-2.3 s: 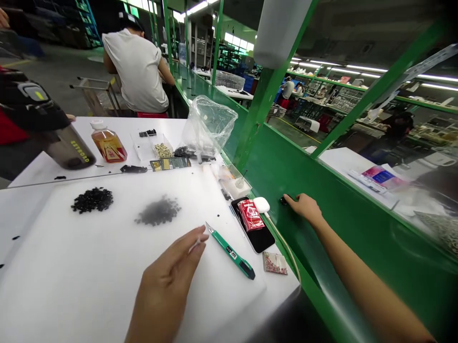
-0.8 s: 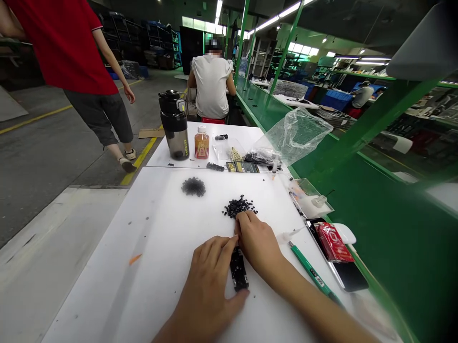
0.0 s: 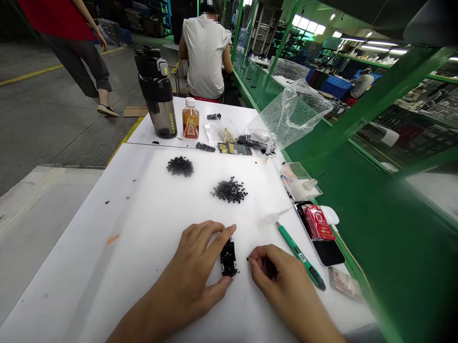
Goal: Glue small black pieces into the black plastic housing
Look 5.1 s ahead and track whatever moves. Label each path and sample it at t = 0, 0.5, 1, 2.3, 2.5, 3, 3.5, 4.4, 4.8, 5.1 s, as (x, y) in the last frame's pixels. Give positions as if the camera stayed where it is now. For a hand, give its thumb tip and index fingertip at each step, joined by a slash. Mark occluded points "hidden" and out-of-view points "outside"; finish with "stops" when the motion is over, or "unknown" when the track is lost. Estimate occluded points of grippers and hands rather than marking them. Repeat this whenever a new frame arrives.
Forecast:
small white glue bottle: (270, 219) (270, 219) (270, 219) (270, 219) (269, 216) (291, 246) (278, 250) (278, 248) (283, 217) (285, 201)
thin dark pick tool: hidden hidden hidden hidden hidden (320, 180) (320, 180) (320, 180) (329, 183) (336, 185)
small black piece: (248, 258) (240, 271) hidden hidden hidden hidden hidden hidden hidden hidden
left hand: (221, 271)/(236, 229) (217, 252)/(237, 236) (220, 260)/(235, 240) (226, 265)/(236, 239) (226, 263)/(237, 238) (222, 265)/(231, 232) (222, 265)/(230, 231) (222, 267)/(233, 232) (222, 264)/(231, 231) (219, 258)/(228, 228)
right hand: (254, 260)/(251, 266) (249, 272)/(242, 272) (241, 277)/(228, 274) (279, 245)/(287, 243) (263, 225)/(267, 208) (278, 227)/(286, 246) (262, 231)/(275, 262) (262, 229)/(276, 254) unknown

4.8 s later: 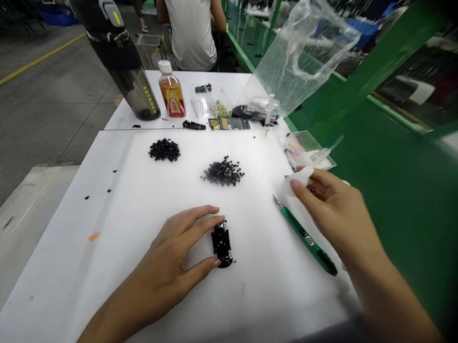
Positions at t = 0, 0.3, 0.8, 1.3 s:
small white glue bottle: (283, 200) (287, 179) stops
thin dark pick tool: (346, 149) (358, 150) (386, 153) (240, 248)

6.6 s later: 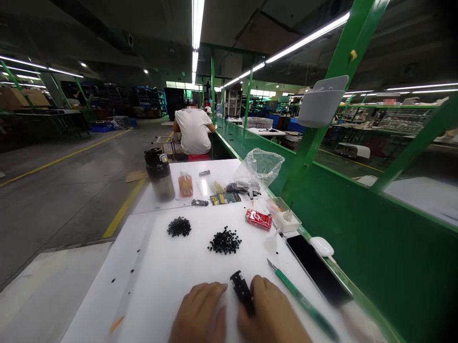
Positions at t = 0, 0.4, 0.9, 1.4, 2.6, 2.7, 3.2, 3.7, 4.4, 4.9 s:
black plastic housing: (242, 291) (241, 301) (242, 300) (242, 300) (244, 306) (244, 305) (243, 303) (243, 307) (247, 302) (248, 303)
small white glue bottle: (272, 246) (272, 246) (272, 246) (272, 246) (272, 246) (272, 246) (272, 246) (272, 246) (292, 270) (296, 294)
right hand: (246, 318)/(249, 310) (244, 253)/(238, 253) (242, 256)/(238, 258) (242, 253)/(237, 254) (263, 337)/(252, 336) (263, 337)/(250, 333) outside/(247, 333) (277, 305)/(273, 301) (290, 254)/(289, 269) (279, 276)/(293, 310)

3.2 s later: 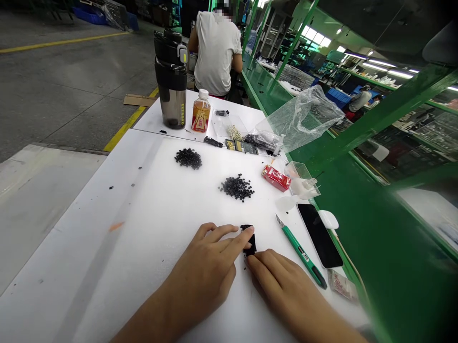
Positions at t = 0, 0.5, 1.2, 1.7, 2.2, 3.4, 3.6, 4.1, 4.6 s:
small white glue bottle: (286, 203) (286, 203) (313, 230) (310, 250) (307, 252) (295, 200) stops
thin dark pick tool: hidden hidden (326, 175) (326, 175) (326, 175) hidden hidden (319, 230) (290, 239)
left hand: (226, 256)/(255, 231) (232, 251)/(255, 226) (237, 248)/(244, 216) (239, 249)/(244, 216) (241, 250)/(246, 216) (237, 247)/(243, 215) (236, 248)/(242, 215) (237, 246)/(244, 216) (240, 250)/(246, 216)
right hand: (259, 274)/(247, 264) (287, 253)/(283, 248) (317, 215)/(303, 227) (296, 230)/(296, 259) (292, 235)/(288, 260) (291, 206)/(292, 193) (317, 187)/(321, 175) (334, 221)/(346, 205) (281, 239)/(293, 220)

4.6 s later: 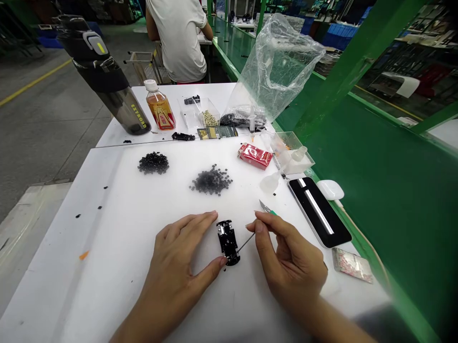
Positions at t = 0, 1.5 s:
thin dark pick tool: (246, 243) (297, 169)
right hand: (257, 234)/(259, 213) (312, 180)/(302, 167)

